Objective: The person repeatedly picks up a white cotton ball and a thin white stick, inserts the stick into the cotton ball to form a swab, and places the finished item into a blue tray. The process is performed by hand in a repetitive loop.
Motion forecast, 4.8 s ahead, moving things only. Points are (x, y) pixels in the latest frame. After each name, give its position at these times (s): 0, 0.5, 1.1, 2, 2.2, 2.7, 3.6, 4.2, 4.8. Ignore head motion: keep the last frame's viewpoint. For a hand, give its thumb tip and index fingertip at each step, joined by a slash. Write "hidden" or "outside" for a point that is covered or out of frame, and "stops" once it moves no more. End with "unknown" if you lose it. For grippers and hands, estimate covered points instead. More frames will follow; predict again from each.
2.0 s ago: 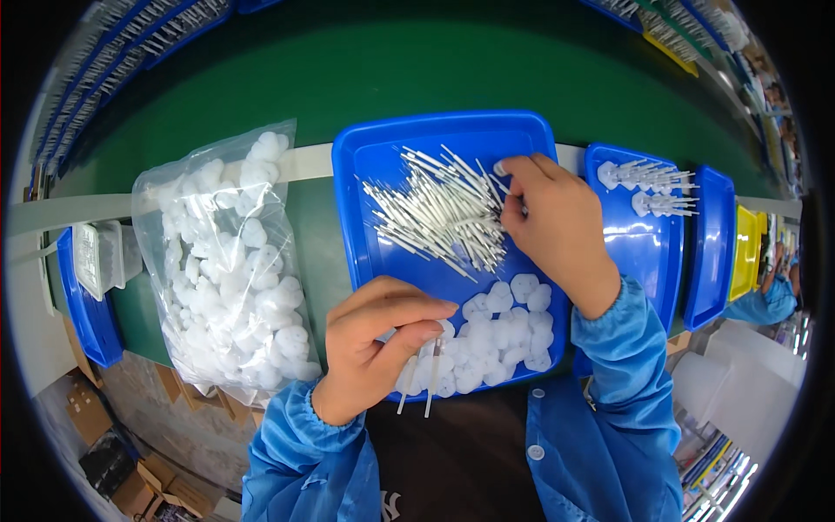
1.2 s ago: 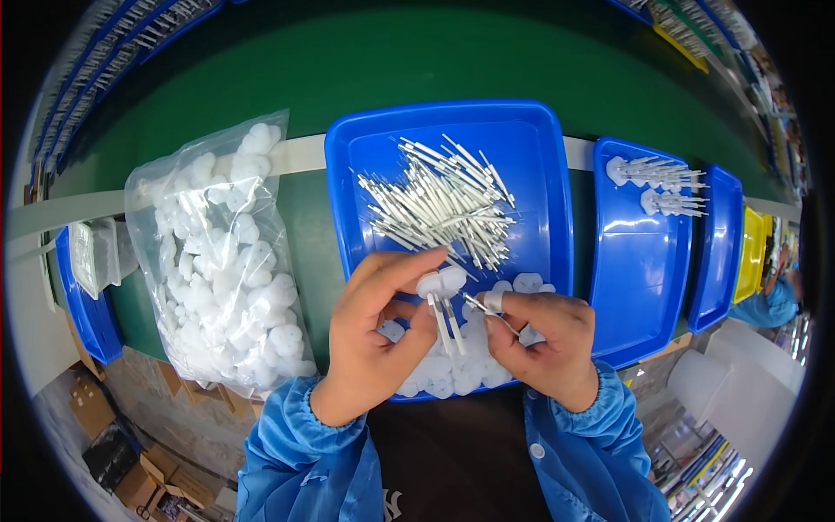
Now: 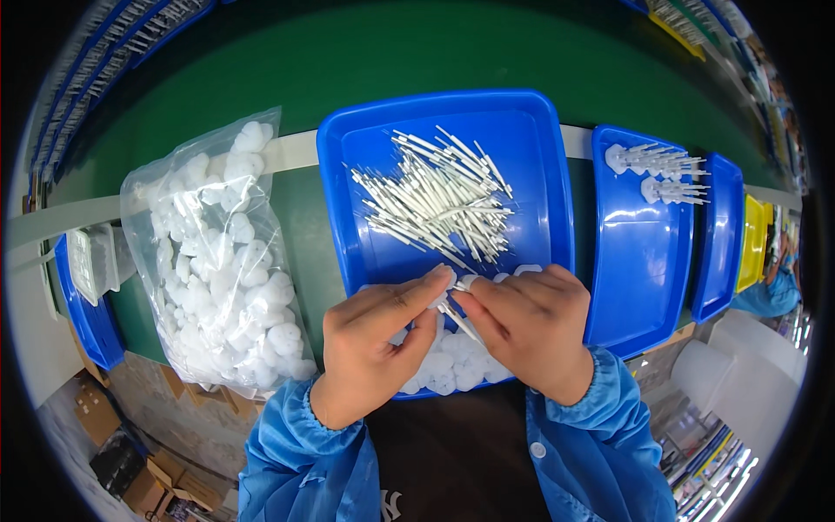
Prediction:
white round head with two sticks attached: (442, 286) (444, 293) (471, 317) (431, 286) (434, 291) (425, 295) (632, 195) (639, 188) (639, 188)
left hand: (425, 307)/(446, 269) (428, 319)/(444, 275) (468, 334)/(472, 289) (394, 315)/(402, 254) (405, 302)/(429, 253) (406, 294)/(413, 284) (406, 335)/(409, 295) (391, 320)/(423, 300) (413, 338)/(437, 312)
right hand: (463, 294)/(477, 287) (458, 302)/(470, 292) (478, 332)/(483, 287) (467, 299)/(459, 288) (466, 301)/(461, 281) (445, 299)/(444, 288) (630, 208)/(640, 218) (527, 194)/(534, 184) (535, 317)/(552, 304)

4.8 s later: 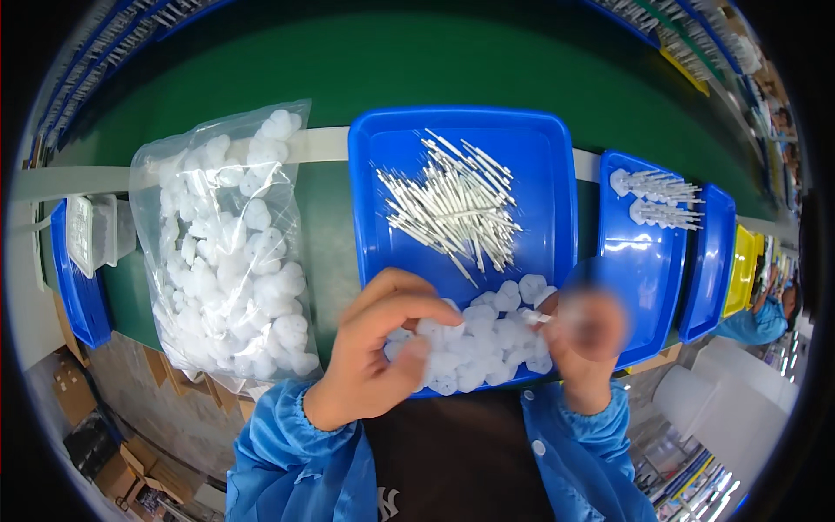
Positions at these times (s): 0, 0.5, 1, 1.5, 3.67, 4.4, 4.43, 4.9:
white round head: (437, 325) (466, 304) (461, 298) (459, 299) (457, 308) (453, 297) stops
thin white stick: (532, 316) (504, 325) (499, 322) (473, 302) (469, 364) (468, 333) (467, 333) (463, 324)
thin white stick: hidden hidden hidden hidden (502, 323) (480, 312) (479, 312) (477, 304)
left hand: (426, 335)/(454, 309) (461, 322)/(472, 282) (450, 312)/(476, 276) (443, 313)/(469, 279) (456, 320)/(471, 280) (440, 314)/(458, 278) (438, 314)/(457, 278) (438, 306)/(456, 272)
right hand: (541, 321)/(558, 309) (495, 329)/(506, 313) (486, 326)/(495, 310) (475, 312)/(487, 303) (491, 330)/(505, 309) (479, 329)/(486, 311) (478, 328)/(485, 310) (471, 317)/(483, 302)

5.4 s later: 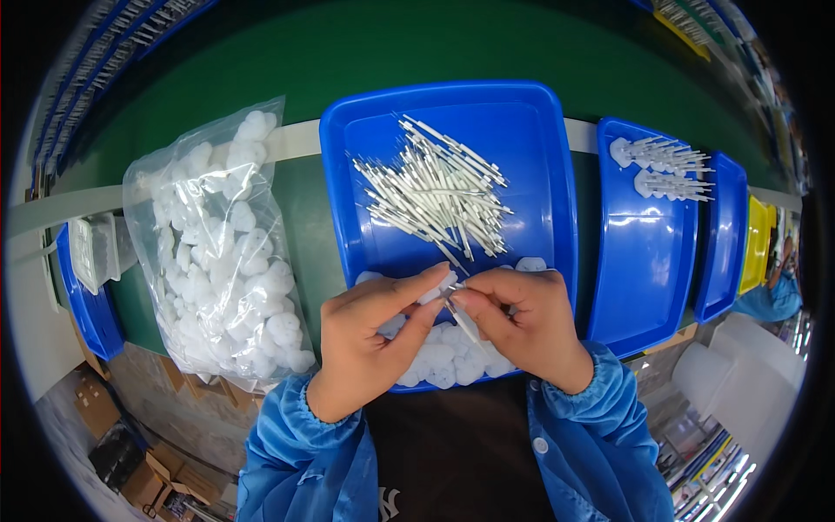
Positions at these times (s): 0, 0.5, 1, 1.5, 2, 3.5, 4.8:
white round head: (437, 286) (437, 289) (461, 304) (476, 316) (412, 324) (449, 293) (473, 316)
thin white stick: (461, 320) (457, 320) (443, 340) (428, 360) (411, 382) (462, 333) hidden
thin white stick: (463, 309) (452, 291) (448, 317) (443, 347) (437, 379) (471, 331) hidden
left hand: (431, 308)/(440, 269) (429, 306)/(441, 271) (466, 332)/(461, 277) (473, 348)/(483, 301) (421, 335)/(426, 295) (430, 317)/(457, 273) (458, 339)/(479, 287)
right hand: (453, 308)/(462, 300) (456, 300)/(473, 292) (479, 312)/(491, 272) (486, 324)/(491, 292) (476, 202)/(470, 187) (463, 317)/(467, 308) (484, 327)/(490, 280)

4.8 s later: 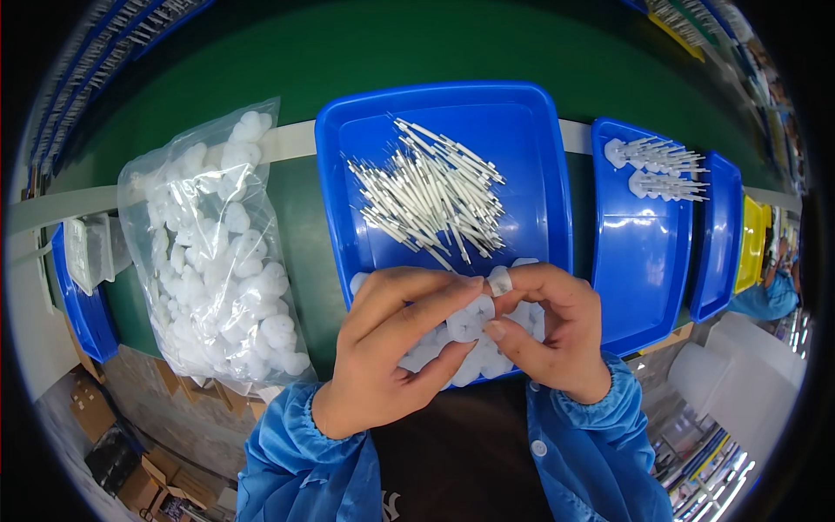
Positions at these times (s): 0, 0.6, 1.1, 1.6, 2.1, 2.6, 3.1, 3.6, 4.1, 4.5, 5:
white round head: (470, 317) (508, 303) (528, 224) (532, 223) (613, 208) (619, 182) stops
white round head: hidden hidden hidden hidden hidden hidden hidden (427, 327) (427, 318) (436, 311) (447, 303)
thin white stick: hidden hidden hidden hidden hidden hidden (512, 239) (454, 311) (451, 313) (473, 319) (498, 326)
left hand: (455, 340)/(476, 287) (458, 334)/(488, 276) (480, 248)/(526, 189) (497, 235)/(530, 203) (388, 267)/(399, 220) (390, 253)/(409, 234) (357, 301)/(386, 265) (437, 321)/(458, 272) (436, 317)/(444, 297) (442, 320)/(450, 296) (447, 327)/(454, 273)
right hand: (481, 328)/(486, 281) (522, 306)/(532, 281) (542, 244)/(551, 231) (549, 235)/(559, 223) (608, 236)/(618, 222) (500, 146)/(498, 127) (534, 249)/(544, 233) (476, 320)/(489, 307) (463, 323)/(479, 311) (457, 329)/(467, 314) (476, 328)/(490, 313)

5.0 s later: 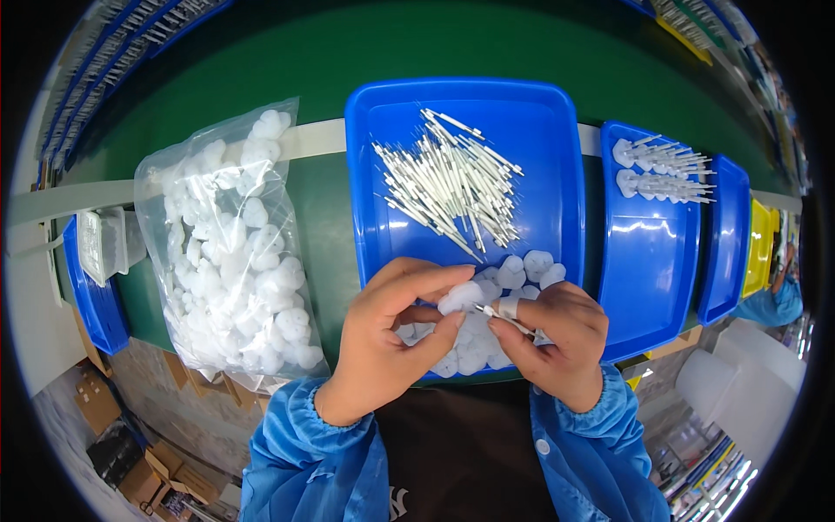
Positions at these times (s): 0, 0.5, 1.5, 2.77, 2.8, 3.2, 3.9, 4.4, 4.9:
white round head: (459, 298) (455, 287) (448, 287) (486, 320) (486, 318) (458, 282) (438, 266) (445, 262) (466, 304)
thin white stick: (509, 321) (499, 314) (469, 289) hidden hidden hidden (465, 274) (463, 288) (464, 350)
thin white stick: hidden hidden (457, 124) (457, 124) (457, 124) (455, 109) (507, 307) (504, 315) (507, 295)
left hand: (459, 322)/(467, 268) (443, 302)/(462, 272) (439, 303)/(454, 267) (472, 338)/(493, 289) (471, 335)/(492, 286) (459, 310)/(470, 260) (444, 295)/(448, 247) (439, 279)/(453, 246) (455, 312)/(479, 293)
right hand: (487, 323)/(501, 308) (477, 318)/(493, 306) (474, 300)/(487, 289) (500, 324)/(506, 302) (506, 314)/(511, 292) (479, 118)/(476, 101) (482, 315)/(491, 302) (500, 315)/(502, 305) (514, 302)/(514, 286)

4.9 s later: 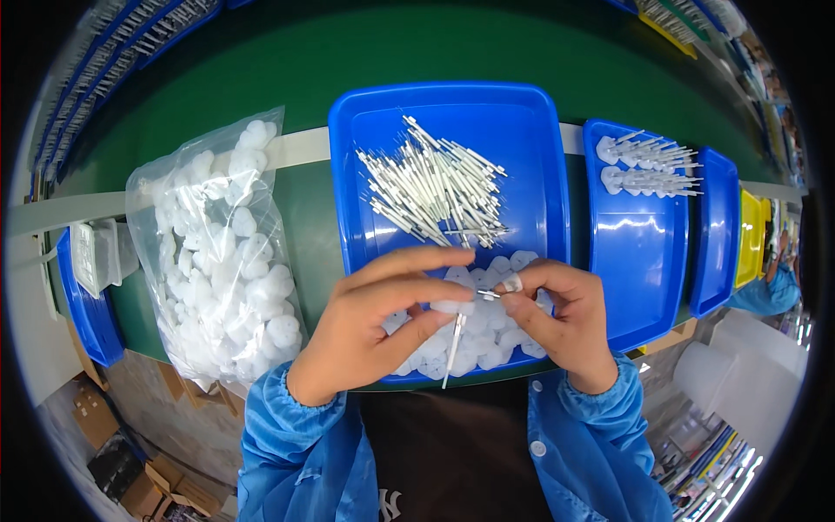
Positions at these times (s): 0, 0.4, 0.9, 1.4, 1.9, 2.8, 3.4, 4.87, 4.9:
white round head: (453, 305) (459, 328) (453, 328) (451, 335) (450, 341) (453, 354) (458, 357) (440, 303) (439, 304)
thin white stick: (453, 351) (453, 368) (448, 369) (441, 369) (438, 371) (459, 386) (448, 407) hidden hidden
thin white stick: (493, 295) (488, 304) (494, 308) (495, 313) (490, 315) (489, 323) (487, 336) (472, 323) (472, 323)
left hand: (442, 314)/(465, 294) (445, 331)/(466, 317) (445, 333)/(462, 316) (447, 342)/(462, 324) (444, 344)/(461, 328) (448, 359)/(460, 335) (447, 358)/(462, 331) (427, 322)/(437, 292) (429, 321)/(440, 291)
right hand: (501, 303)/(501, 286) (492, 311)/(489, 297) (487, 318)/(493, 303) (481, 320)/(486, 306) (477, 323)/(488, 305) (488, 336)/(492, 317) (497, 338)/(479, 342) (462, 326)/(472, 317) (463, 324)/(471, 315)

